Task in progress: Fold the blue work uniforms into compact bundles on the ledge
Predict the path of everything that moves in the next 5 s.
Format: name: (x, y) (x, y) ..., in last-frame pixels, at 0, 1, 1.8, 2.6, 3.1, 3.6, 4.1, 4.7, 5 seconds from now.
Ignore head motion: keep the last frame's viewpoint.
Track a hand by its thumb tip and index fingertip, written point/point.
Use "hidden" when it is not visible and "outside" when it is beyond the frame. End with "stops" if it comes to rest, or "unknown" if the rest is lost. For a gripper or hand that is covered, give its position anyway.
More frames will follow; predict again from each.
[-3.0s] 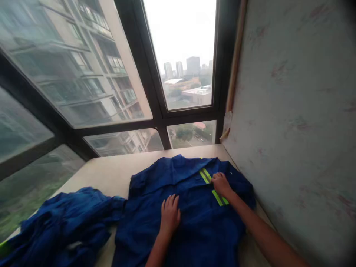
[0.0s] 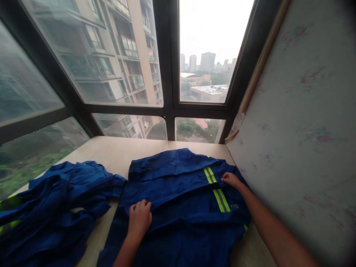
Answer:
blue work jacket with reflective stripes: (178, 204) (177, 202) (180, 201) (184, 207) stops
left hand: (147, 211)/(152, 206) (226, 184)/(223, 182) (206, 189)/(203, 187) (116, 217)/(108, 220) (115, 209)/(114, 211) (117, 213)/(114, 212) (114, 215)/(111, 215) (117, 215)/(116, 214) (119, 217)/(118, 216)

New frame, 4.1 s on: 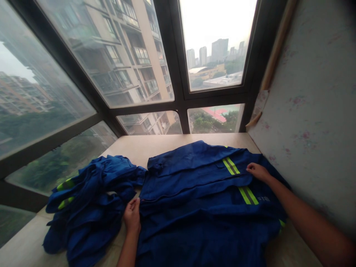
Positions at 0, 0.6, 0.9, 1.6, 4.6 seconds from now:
blue work jacket with reflective stripes: (206, 196) (206, 198) (204, 197) (203, 198) (119, 181)
left hand: (139, 198)/(137, 198) (141, 198)/(141, 198) (143, 199)/(143, 198) (178, 228)/(176, 209) (126, 172)/(110, 170)
right hand: (247, 169)/(247, 170) (248, 170)/(248, 170) (248, 169)/(248, 170) (221, 172)/(220, 169) (256, 202)/(253, 200)

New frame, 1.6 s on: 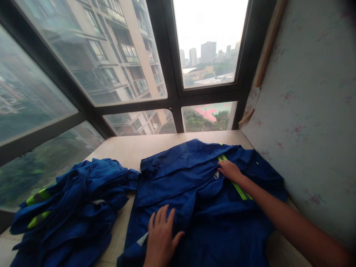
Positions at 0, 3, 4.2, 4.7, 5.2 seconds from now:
blue work jacket with reflective stripes: (201, 199) (107, 189) (104, 193) stops
left hand: (178, 234)/(174, 214) (116, 178)/(96, 176) (197, 203)/(196, 210) stops
right hand: (219, 170)/(217, 168) (254, 197)/(250, 196) (213, 200)/(214, 206) stops

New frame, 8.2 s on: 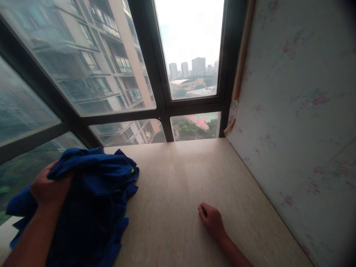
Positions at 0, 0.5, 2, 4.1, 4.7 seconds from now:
blue work jacket with reflective stripes: (89, 199) (149, 165) (192, 188) (171, 222) (186, 213)
left hand: (75, 162)/(57, 160) (125, 126)/(127, 128) (168, 210)/(172, 203) (68, 213)/(66, 204) (180, 240)/(182, 230)
right hand: (200, 207)/(201, 215) (202, 206)/(203, 214) (195, 215)/(197, 204) (302, 221)/(301, 200) (202, 253)/(201, 216)

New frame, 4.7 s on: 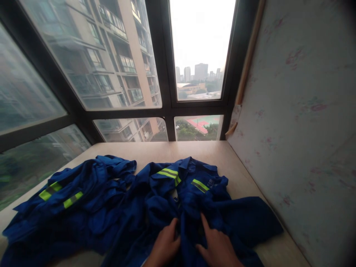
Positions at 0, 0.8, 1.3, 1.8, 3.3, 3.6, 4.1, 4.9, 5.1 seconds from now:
blue work jacket with reflective stripes: (186, 210) (184, 183) (188, 188) (188, 189) (189, 197) stops
left hand: (182, 233)/(183, 224) (171, 216)/(172, 199) (166, 231)/(172, 216) (181, 243)/(186, 228) (190, 244)/(191, 259) (188, 244)/(189, 259) (195, 240)/(197, 257) (197, 243)/(197, 256) (201, 243)/(200, 258)
right hand: (202, 247)/(202, 212) (217, 174)/(209, 164) (217, 233)/(211, 217) (217, 218)/(209, 215) (207, 259)/(196, 254) outside/(197, 254) (212, 259)/(208, 265) outside/(202, 263) outside/(200, 262)

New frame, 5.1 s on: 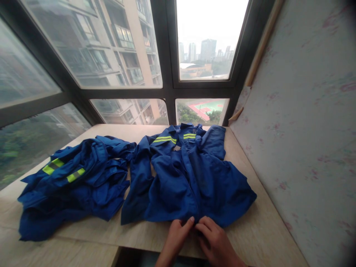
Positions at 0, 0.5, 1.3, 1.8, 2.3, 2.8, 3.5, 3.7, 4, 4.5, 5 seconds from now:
left hand: (196, 217)/(194, 228) (192, 213)/(192, 224) (190, 215)/(192, 225) (190, 216)/(193, 225) (189, 216)/(189, 225) (190, 219)/(186, 236) (191, 221)/(186, 238) (192, 221)/(186, 238) (194, 222)/(187, 238) (192, 219)/(189, 235) (192, 217)/(190, 218)
right hand: (202, 236)/(193, 231) (202, 232)/(193, 226) (200, 229)/(195, 225) (205, 225)/(199, 227) (199, 227)/(198, 231) (199, 229)/(194, 235) (198, 229)/(194, 237) (196, 230)/(195, 240) (198, 228)/(195, 239) (196, 228)/(194, 237) (198, 230)/(191, 236)

